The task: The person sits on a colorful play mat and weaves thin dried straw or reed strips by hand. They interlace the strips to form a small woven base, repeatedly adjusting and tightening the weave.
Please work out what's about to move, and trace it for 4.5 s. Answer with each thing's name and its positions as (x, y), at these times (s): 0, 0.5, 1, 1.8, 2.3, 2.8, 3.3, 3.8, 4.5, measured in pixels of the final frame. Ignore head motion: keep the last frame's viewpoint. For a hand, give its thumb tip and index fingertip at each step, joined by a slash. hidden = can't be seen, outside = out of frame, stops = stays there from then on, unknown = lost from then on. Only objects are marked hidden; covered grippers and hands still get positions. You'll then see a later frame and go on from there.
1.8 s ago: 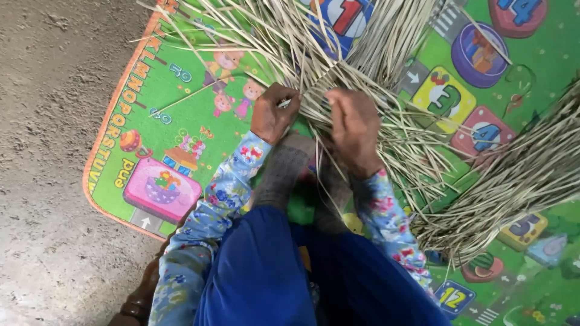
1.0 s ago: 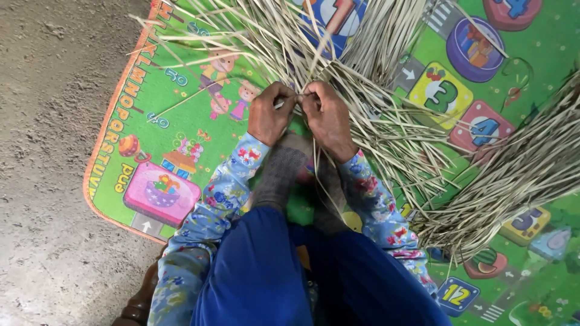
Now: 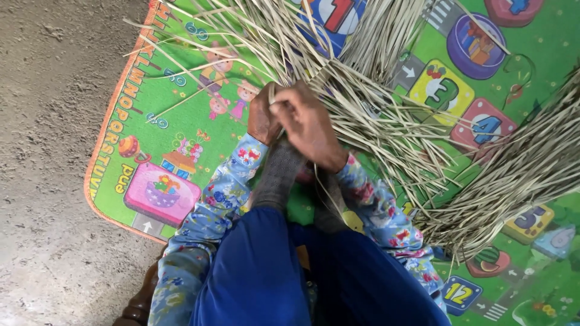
woven straw base with loose strip ends: (313, 78) (307, 87) (304, 82) (307, 85) stops
left hand: (295, 97)/(289, 96) (282, 120)/(262, 93) (291, 98)/(280, 88) (290, 91)/(290, 98) (292, 99)/(291, 96) (288, 99)/(289, 107) (293, 100)/(294, 93) (290, 103)/(288, 103) (293, 103)/(289, 106)
right hand: (275, 104)/(275, 103) (315, 81)/(312, 77) (303, 92)/(302, 91) (312, 109)/(308, 105) (343, 109)/(340, 109) (392, 93)/(428, 80) (297, 87)/(297, 84) (307, 110)/(304, 113) (306, 108)/(306, 104)

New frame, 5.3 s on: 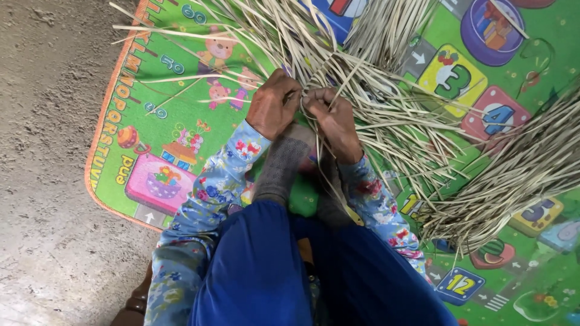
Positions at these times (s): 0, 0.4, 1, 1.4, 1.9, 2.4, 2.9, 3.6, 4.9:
left hand: (299, 89)/(302, 91) (306, 97)/(306, 99) (299, 93)/(293, 92) (299, 94)/(295, 93) (296, 88)/(289, 90) (292, 83)/(287, 89) (290, 71)/(289, 77) (280, 85)/(278, 83) (324, 86)/(319, 75)
right hand: (302, 100)/(301, 98) (309, 87)/(304, 90) (317, 93)/(318, 89) (313, 94)/(327, 99) (301, 105)/(318, 98) (469, 76)/(554, 85) (311, 115)/(305, 89) (307, 112)/(305, 84) (318, 83)/(340, 61)

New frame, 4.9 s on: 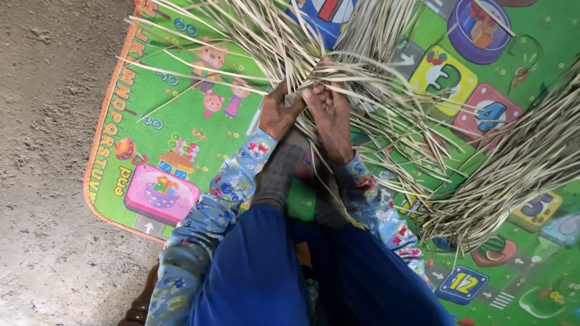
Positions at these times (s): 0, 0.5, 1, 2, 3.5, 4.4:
left hand: (312, 91)/(308, 81) (304, 94)/(304, 90) (309, 96)/(305, 94) (293, 93)/(279, 72) (277, 96)/(281, 90) (289, 103)/(289, 100)
right hand: (305, 89)/(327, 67) (298, 24)/outside (316, 100)/(320, 79) (294, 89)/(297, 83) (295, 107)/(293, 104) (294, 88)/(302, 91)

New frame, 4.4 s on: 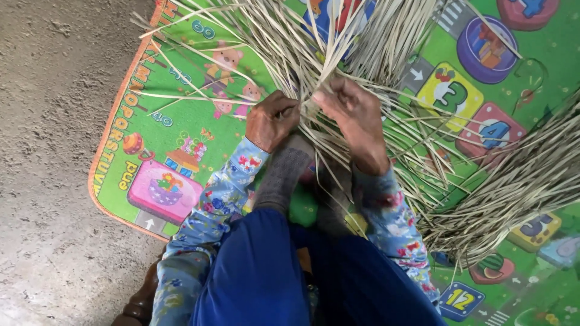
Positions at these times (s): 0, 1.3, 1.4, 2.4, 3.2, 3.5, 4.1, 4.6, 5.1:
right hand: (310, 94)/(316, 98) (328, 98)/(322, 111) (315, 112)/(320, 113) (315, 106)/(312, 112) (314, 97)/(315, 89) (301, 116)/(306, 111) (338, 101)/(340, 89) (313, 93)/(313, 90) (373, 27)/(362, 3)

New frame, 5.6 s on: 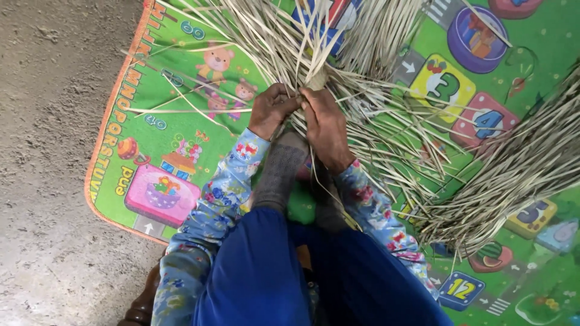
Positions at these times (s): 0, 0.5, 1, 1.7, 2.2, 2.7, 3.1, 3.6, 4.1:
left hand: (306, 99)/(298, 93) (298, 92)/(290, 97) (285, 118)/(268, 85) (291, 97)/(282, 93) (290, 101)/(285, 103) (286, 100)/(292, 98) (289, 99)/(291, 99) (290, 99)/(292, 102) (293, 98)/(293, 104)
right hand: (304, 101)/(300, 87) (299, 94)/(306, 98) (329, 77)/(319, 78) (317, 103)/(303, 90) (308, 98)/(299, 90) (298, 94)/(299, 88) (298, 95)/(299, 91) (284, 124)/(277, 114) (373, 102)/(377, 93)

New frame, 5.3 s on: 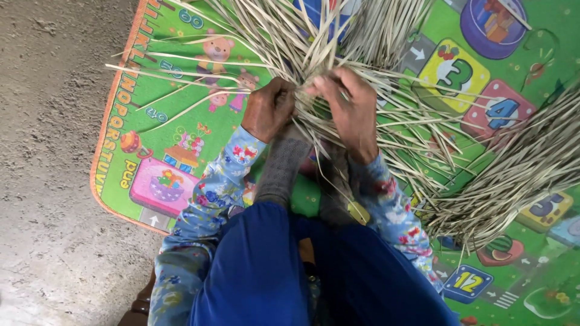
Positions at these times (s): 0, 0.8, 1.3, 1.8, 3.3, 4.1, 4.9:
left hand: (288, 92)/(295, 93) (290, 94)/(295, 96) (293, 96)/(294, 94) (293, 95)/(296, 90) (298, 92)/(295, 90) (299, 89)/(295, 97) (303, 85)/(298, 88)
right hand: (318, 81)/(314, 85) (311, 111)/(317, 114) (306, 97)/(299, 107) (302, 100)/(297, 105) (339, 83)/(340, 82) (311, 80)/(309, 77) (310, 83)/(311, 71)

